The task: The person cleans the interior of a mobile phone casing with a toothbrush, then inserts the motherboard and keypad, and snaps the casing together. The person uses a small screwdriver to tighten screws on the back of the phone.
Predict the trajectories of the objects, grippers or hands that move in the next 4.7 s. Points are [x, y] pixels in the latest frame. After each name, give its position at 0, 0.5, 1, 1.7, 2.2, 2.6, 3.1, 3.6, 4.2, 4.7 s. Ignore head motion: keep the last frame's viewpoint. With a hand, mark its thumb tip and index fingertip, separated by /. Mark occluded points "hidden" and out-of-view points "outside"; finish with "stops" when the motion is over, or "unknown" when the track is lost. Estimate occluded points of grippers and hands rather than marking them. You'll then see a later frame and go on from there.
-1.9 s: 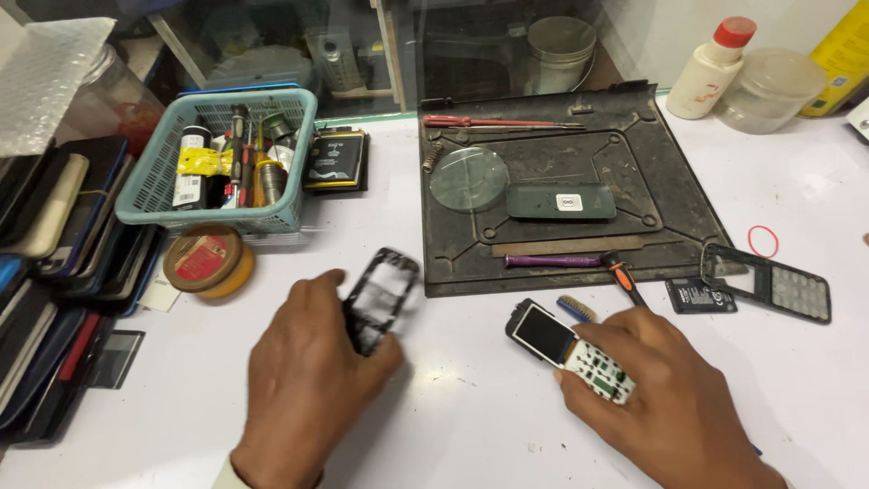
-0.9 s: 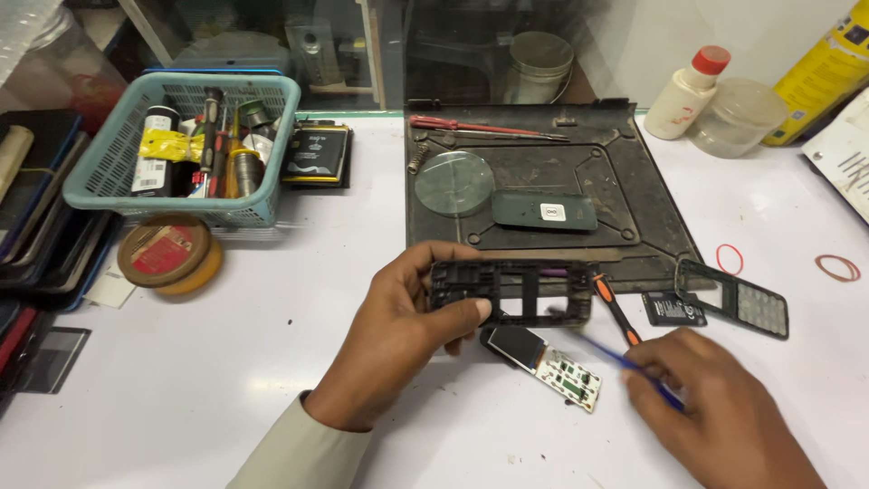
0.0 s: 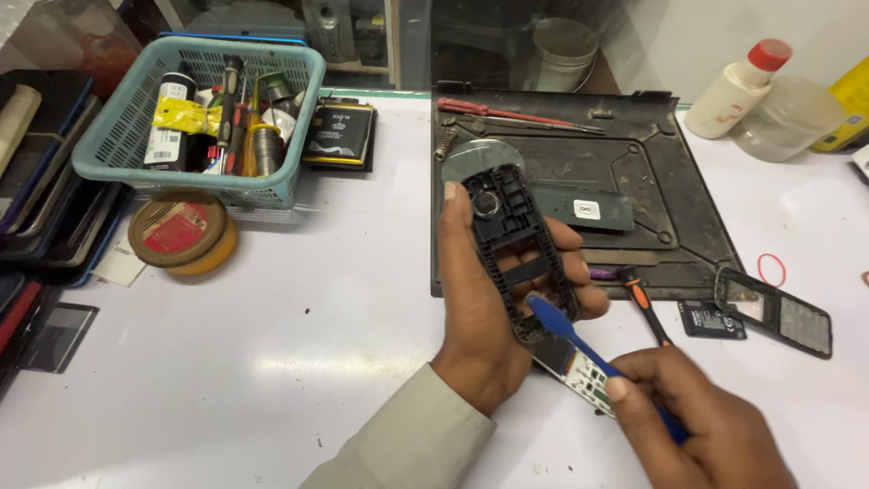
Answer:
black phone casing frame: [517, 253] [500, 254] [499, 254] [502, 262] [495, 265] [500, 256] [519, 266] [525, 279] [525, 284] [516, 284]
blue toothbrush: [616, 378] [567, 404] [592, 388] [578, 401] [548, 423] [580, 397] [546, 356] [545, 368] [563, 405] [601, 427]
left hand: [442, 196]/[560, 242] [424, 203]/[539, 243] [416, 205]/[535, 246] [422, 211]/[538, 255] [414, 213]/[524, 257] [422, 212]/[537, 224] [448, 215]/[552, 250] [457, 224]/[567, 258] [449, 226]/[572, 253] [438, 230]/[561, 248]
right hand: [609, 390]/[610, 384] [587, 407]/[590, 408] [597, 404]/[603, 400] [581, 425]/[586, 425] [555, 417]/[561, 417] [577, 423]/[581, 419] [559, 391]/[562, 386] [555, 395]/[562, 400] [564, 409]/[572, 401] [605, 443]/[609, 437]

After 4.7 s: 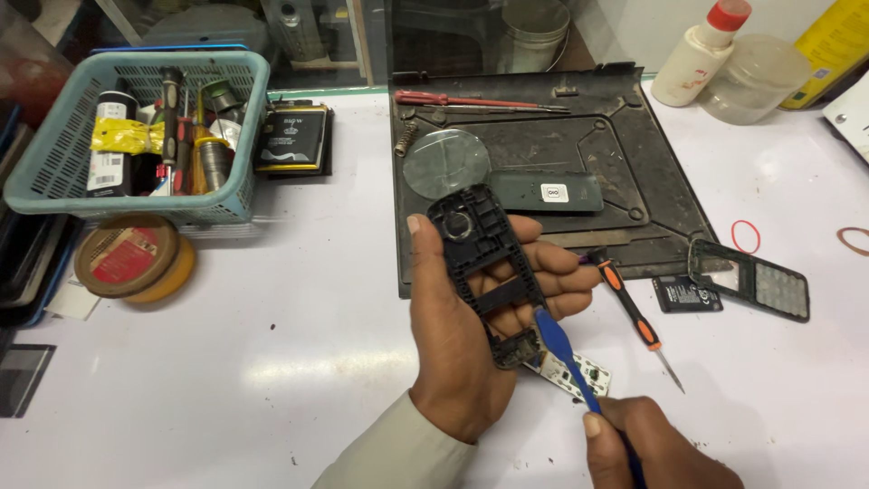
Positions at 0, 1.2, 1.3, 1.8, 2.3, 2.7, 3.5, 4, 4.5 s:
black phone casing frame: [490, 274] [558, 339] [554, 342] [559, 351] [560, 359] [553, 358] [540, 355] [415, 234] [320, 296]
blue toothbrush: [593, 405] [661, 282] [654, 278] [635, 329] [658, 332] [655, 361] [644, 363] [670, 349] [607, 366]
left hand: [405, 226]/[533, 232] [504, 239]/[601, 261] [495, 229]/[604, 251] [496, 236]/[608, 270] [504, 241]/[614, 280] [521, 259]/[598, 276] [522, 276]/[575, 280] [418, 264]/[402, 202] [369, 323]/[322, 305]
right hand: [598, 420]/[603, 414] [668, 302]/[671, 283] [665, 302]/[666, 280] [637, 345]/[633, 329] [667, 355]/[669, 342] [646, 369]/[649, 362] [630, 380]/[638, 372] [652, 363]/[657, 351] [603, 382]/[599, 372]

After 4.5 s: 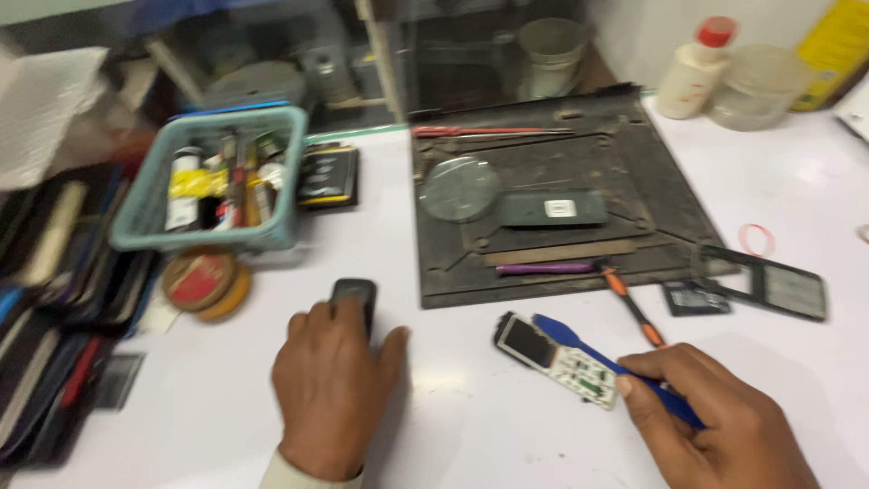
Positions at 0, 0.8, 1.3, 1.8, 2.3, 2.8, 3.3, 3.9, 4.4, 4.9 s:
black phone casing frame: [353, 312] [392, 344] [374, 361] [354, 388] [454, 410] [463, 404] [473, 416] [492, 418] [508, 416] [519, 402]
phone motherboard with screen: [557, 360] [557, 360] [557, 360] [557, 360] [555, 356] [596, 383] [610, 401] [624, 419] [635, 398] [571, 440]
blue toothbrush: [622, 371] [537, 367] [579, 356] [670, 292] [662, 318] stops
left hand: [398, 336]/[355, 321] [413, 355]/[368, 334] [401, 380]/[365, 340] [362, 422]/[316, 318] [445, 436]/[436, 359] [470, 443]/[426, 365] [428, 421]/[432, 390] [474, 447]/[435, 366] [474, 466]/[448, 360] [529, 481]/[490, 353]
right hand: [631, 391]/[627, 382] [562, 374]/[561, 356] [602, 371]/[596, 348] [681, 300]/[687, 273] [563, 383]/[565, 320] [618, 416]/[614, 340] [673, 459]/[662, 413] [626, 449]/[626, 364] [645, 429]/[646, 355] [587, 469]/[579, 397]

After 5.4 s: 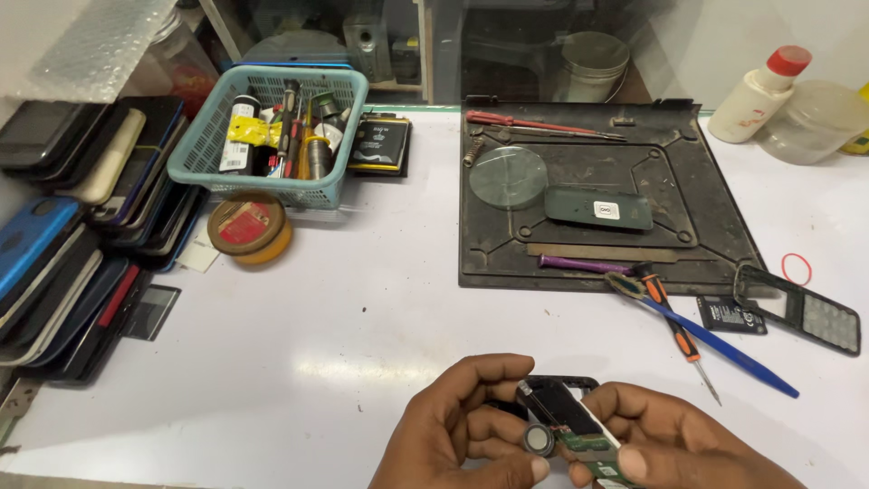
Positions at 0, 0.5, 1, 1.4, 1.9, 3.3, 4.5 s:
black phone casing frame: [559, 388] [559, 388] [559, 388] [559, 388] [540, 399] stops
phone motherboard with screen: [581, 435] [598, 437] [568, 394] [560, 390] [576, 382] [589, 390] [646, 428]
left hand: [540, 459]/[525, 363] [524, 416]/[522, 363] [502, 425]/[496, 380] [504, 452]/[454, 335] [502, 435]/[457, 315] [505, 415]/[508, 406] [532, 402]/[546, 409]
right hand: [623, 443]/[584, 418] [616, 441]/[593, 422] [591, 419]/[579, 388] [563, 419]/[559, 385] [574, 418]/[567, 376] [598, 373]/[578, 378] [675, 405]/[618, 425]

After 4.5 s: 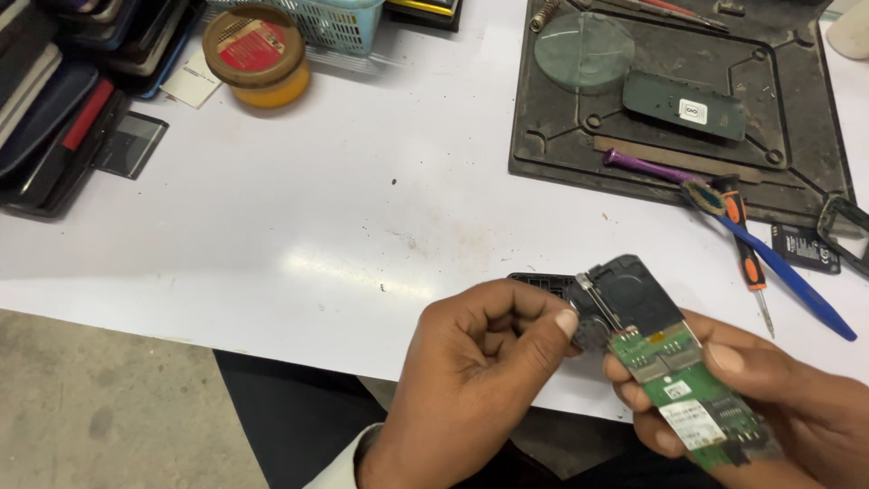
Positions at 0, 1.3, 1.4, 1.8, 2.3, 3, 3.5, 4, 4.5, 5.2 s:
black phone casing frame: [546, 289] [546, 289] [546, 289] [562, 314] [568, 310] [556, 312] [557, 312] [566, 305] stops
phone motherboard with screen: [665, 360] [586, 322] [585, 323] [584, 319] [594, 316] [593, 302] [592, 307] stops
left hand: [569, 317]/[576, 327] [503, 335]/[507, 319] [503, 338]/[510, 319] [511, 368]/[519, 326] [521, 379]/[522, 323] [524, 345]/[485, 238] [530, 342]/[482, 217] [528, 340]/[485, 221] [525, 349]/[486, 226] [527, 350]/[501, 241]
right hand: [706, 341]/[629, 353] [595, 363]/[589, 305] [592, 363]/[589, 309] [594, 361]/[589, 303] [608, 359]/[599, 290] [609, 353]/[605, 283] [603, 351]/[596, 285] [602, 347]/[592, 281] [600, 356]/[580, 295] [607, 349]/[581, 302]

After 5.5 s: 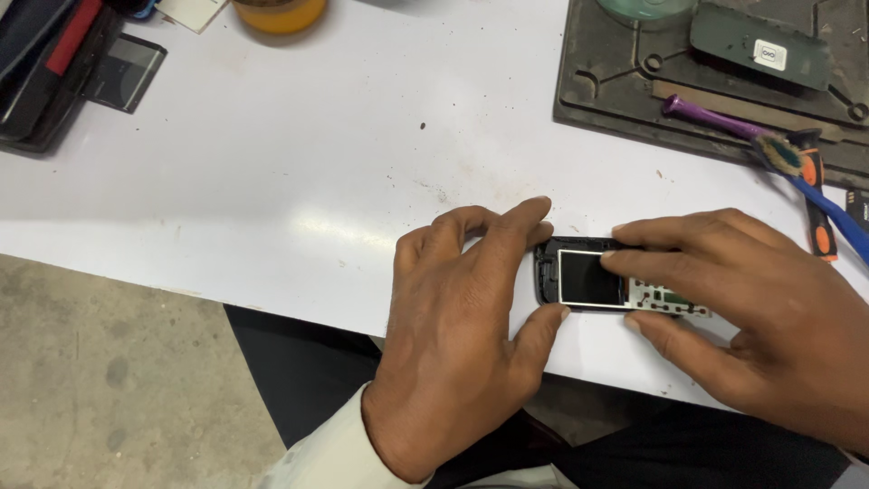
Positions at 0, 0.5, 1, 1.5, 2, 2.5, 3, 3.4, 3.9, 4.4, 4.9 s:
black phone casing frame: [612, 276] [615, 277] [615, 279] [616, 278] [618, 277] [624, 276] [625, 277] [620, 288] [605, 291] [638, 310] [654, 330]
phone motherboard with screen: [626, 281] [630, 283] [629, 285] [627, 286] [640, 280] [653, 278] [661, 281] [630, 291] [605, 294] [635, 309] [660, 328]
left hand: [555, 322]/[542, 201] [554, 325]/[543, 203] [550, 321]/[541, 204] [558, 325]/[556, 201] [564, 320]/[557, 191] [566, 319]/[560, 190] [575, 333]/[559, 188] [559, 341]/[542, 198] [543, 336]/[541, 209] [572, 354]/[532, 197] [561, 333]/[563, 274]
right hand: [641, 330]/[614, 268] [667, 332]/[666, 260] [676, 335]/[672, 268] [675, 339]/[668, 263] [690, 323]/[685, 253] [700, 317]/[690, 248] [700, 326]/[693, 256] [678, 339]/[670, 261] [641, 332]/[625, 275] [672, 302]/[649, 249] [689, 320]/[675, 300]

